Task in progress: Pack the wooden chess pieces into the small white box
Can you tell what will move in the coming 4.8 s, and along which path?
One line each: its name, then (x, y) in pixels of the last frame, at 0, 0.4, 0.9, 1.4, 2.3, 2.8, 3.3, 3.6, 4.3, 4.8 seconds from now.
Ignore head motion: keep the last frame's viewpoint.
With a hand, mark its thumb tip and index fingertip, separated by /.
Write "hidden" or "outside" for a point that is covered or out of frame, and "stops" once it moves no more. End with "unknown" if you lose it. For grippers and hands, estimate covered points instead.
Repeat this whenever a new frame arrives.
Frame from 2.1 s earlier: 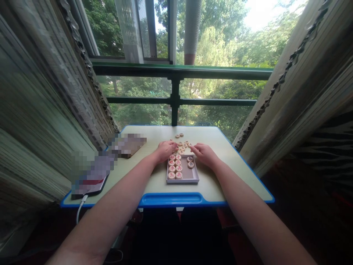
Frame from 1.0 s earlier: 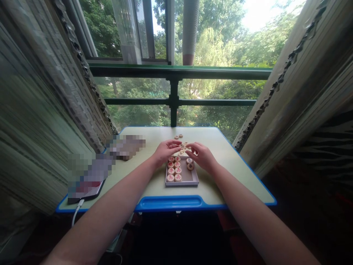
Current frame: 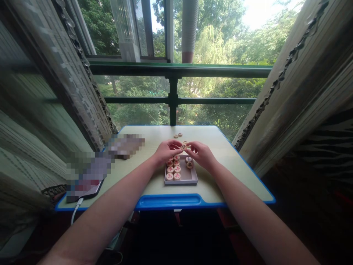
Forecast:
round wooden chess piece: (184, 148) (184, 148) (184, 148) (185, 148) (188, 157) stops
left hand: (184, 151)/(182, 146) (184, 151)/(182, 146) (184, 151)/(182, 147) (184, 151)/(183, 147) (183, 155)/(186, 157) (185, 158)/(187, 159) (185, 158)/(184, 162) (187, 159)/(185, 162) (188, 159)/(186, 162) (185, 157)/(184, 160)
right hand: (185, 150)/(185, 146) (186, 150)/(185, 146) (186, 150)/(184, 146) (186, 151)/(185, 146) (190, 159)/(190, 156) stops

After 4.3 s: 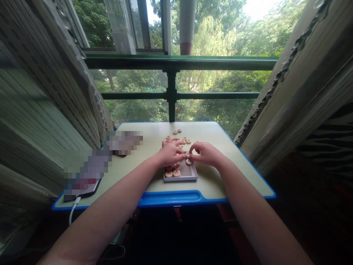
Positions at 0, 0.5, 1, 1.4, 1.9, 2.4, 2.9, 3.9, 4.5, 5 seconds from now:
left hand: (187, 156)/(186, 158) (184, 153)/(183, 157) (168, 141)/(174, 138) (164, 144)/(171, 139) (164, 145)/(172, 139) (166, 143)/(173, 140) (167, 142)/(174, 138) (164, 141)/(171, 135) stops
right hand: (190, 156)/(190, 154) (191, 155)/(190, 154) (193, 148)/(191, 148) (193, 147)/(191, 148) (193, 146)/(191, 147) (194, 146)/(192, 147) (193, 146)/(191, 146) (191, 143)/(189, 143) (184, 132)/(181, 130) (180, 133)/(177, 132)

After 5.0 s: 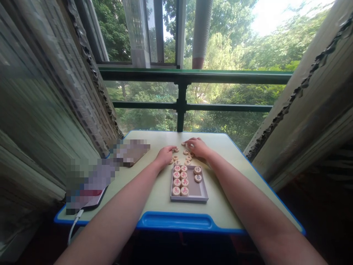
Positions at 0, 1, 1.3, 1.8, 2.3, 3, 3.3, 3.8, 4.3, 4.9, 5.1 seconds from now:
right hand: (188, 145)/(184, 143) (190, 146)/(187, 145) (190, 147)/(188, 146) (190, 148)/(186, 147) (189, 149)/(186, 147) (185, 151)/(184, 150) (190, 147)/(187, 147) (192, 147)/(190, 147) (195, 152)/(192, 150) (194, 152)/(192, 149) (191, 154)/(188, 149)

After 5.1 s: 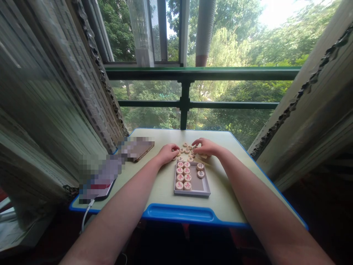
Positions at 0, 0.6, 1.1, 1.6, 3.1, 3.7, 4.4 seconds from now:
right hand: (194, 151)/(192, 146) (194, 151)/(191, 147) (193, 154)/(191, 150) (192, 153)/(190, 152) (189, 150)/(188, 148) (187, 152)/(187, 149) (190, 151)/(187, 148)

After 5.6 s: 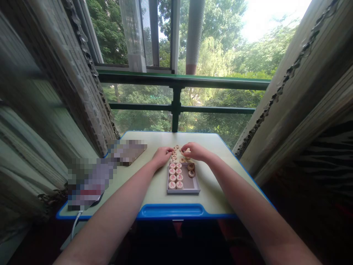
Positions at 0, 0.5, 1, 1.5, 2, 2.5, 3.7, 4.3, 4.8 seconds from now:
right hand: (184, 154)/(181, 152) (190, 153)/(189, 151) (184, 155)/(182, 153) (183, 157)/(182, 155) (185, 155)/(183, 154) (186, 157)/(184, 155) (186, 156)/(184, 154) (188, 150)/(186, 150) (190, 154)/(187, 154)

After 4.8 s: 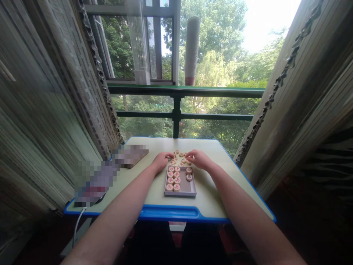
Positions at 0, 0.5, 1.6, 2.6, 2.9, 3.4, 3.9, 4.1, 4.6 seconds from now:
round wooden chess piece: hidden hidden hidden (187, 157) (189, 156) (191, 152) stops
right hand: (188, 158)/(186, 158) (193, 154)/(192, 155) (188, 159)/(183, 159) (186, 159)/(186, 157) (190, 157)/(189, 154) (193, 154)/(188, 151) (192, 154)/(188, 148) (190, 153)/(188, 149) (189, 153)/(189, 151)

